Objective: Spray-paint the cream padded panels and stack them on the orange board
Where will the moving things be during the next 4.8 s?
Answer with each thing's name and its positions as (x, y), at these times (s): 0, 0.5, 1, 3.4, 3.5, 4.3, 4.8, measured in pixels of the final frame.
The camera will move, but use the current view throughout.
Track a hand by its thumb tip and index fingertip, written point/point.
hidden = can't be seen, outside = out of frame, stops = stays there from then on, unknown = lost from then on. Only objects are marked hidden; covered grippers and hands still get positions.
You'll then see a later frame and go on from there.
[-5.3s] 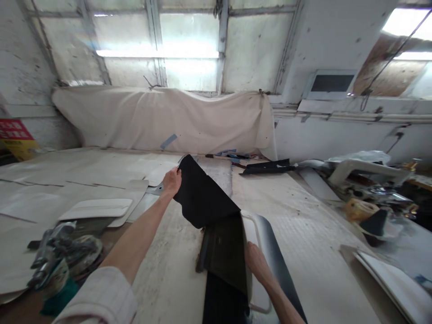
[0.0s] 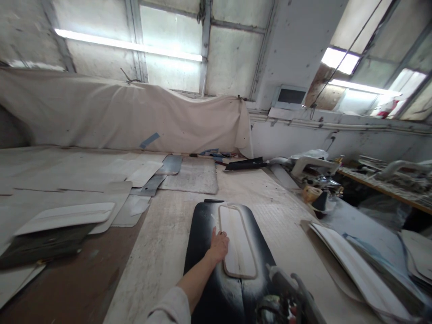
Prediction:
metal spray gun with teal grip: hidden hidden (280, 283) (269, 244) (271, 247) (260, 261) (278, 269)
left hand: (225, 243)/(230, 245) (169, 266)/(178, 262) (158, 285)/(163, 290) stops

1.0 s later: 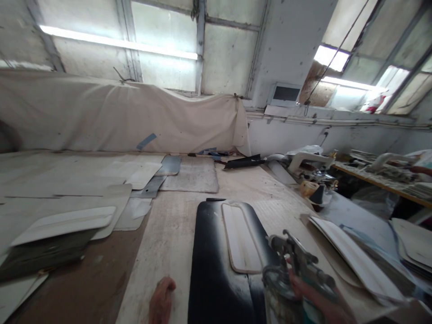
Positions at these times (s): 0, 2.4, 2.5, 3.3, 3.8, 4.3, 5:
metal spray gun with teal grip: (290, 274) (277, 238) (279, 241) (271, 255) (289, 262) (286, 273) (293, 291)
left hand: (167, 286)/(172, 291) (168, 281)/(172, 290) (169, 282)/(173, 290) (168, 284)/(173, 291) (167, 284)/(173, 291) (167, 287)/(172, 292) (160, 315)/(169, 288)
right hand: (296, 275)/(293, 268) (276, 233)/(275, 238) (278, 237)/(274, 234) (271, 252)/(268, 249) (291, 256)/(286, 258) (289, 270)/(281, 261) (297, 288)/(292, 284)

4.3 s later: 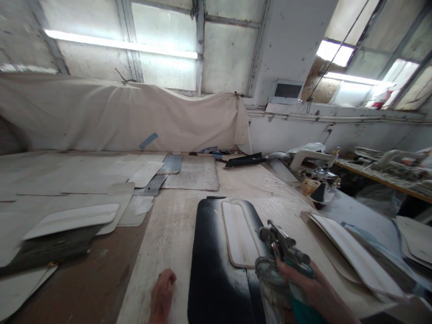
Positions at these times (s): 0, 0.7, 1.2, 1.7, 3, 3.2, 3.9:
metal spray gun with teal grip: (279, 265) (285, 281) (308, 292) (293, 301) outside outside outside
left hand: (168, 279)/(173, 284) (161, 305)/(170, 281) outside/(160, 309) outside/(159, 312) outside/(160, 316) stops
right hand: (282, 262)/(275, 255) (289, 279)/(285, 275) (315, 300)/(308, 289) (302, 320)/(293, 295) outside outside outside

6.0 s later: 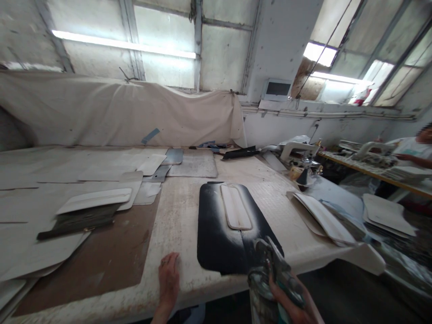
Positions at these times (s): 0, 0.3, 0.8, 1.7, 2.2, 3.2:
metal spray gun with teal grip: (269, 275) (263, 277) (282, 279) (259, 279) (273, 278) (281, 225)
right hand: (273, 287)/(275, 272) (265, 280)/(264, 268) (283, 280)/(281, 272) (259, 284)/(259, 275) (273, 278)/(274, 269) (278, 215)/(284, 224)

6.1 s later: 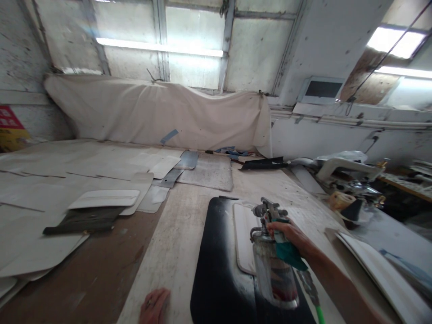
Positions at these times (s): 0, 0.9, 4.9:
metal spray gun with teal grip: (273, 248) (285, 289) (162, 238)
right hand: (269, 226)/(271, 231) (287, 283)/(296, 298) (218, 277)/(222, 257)

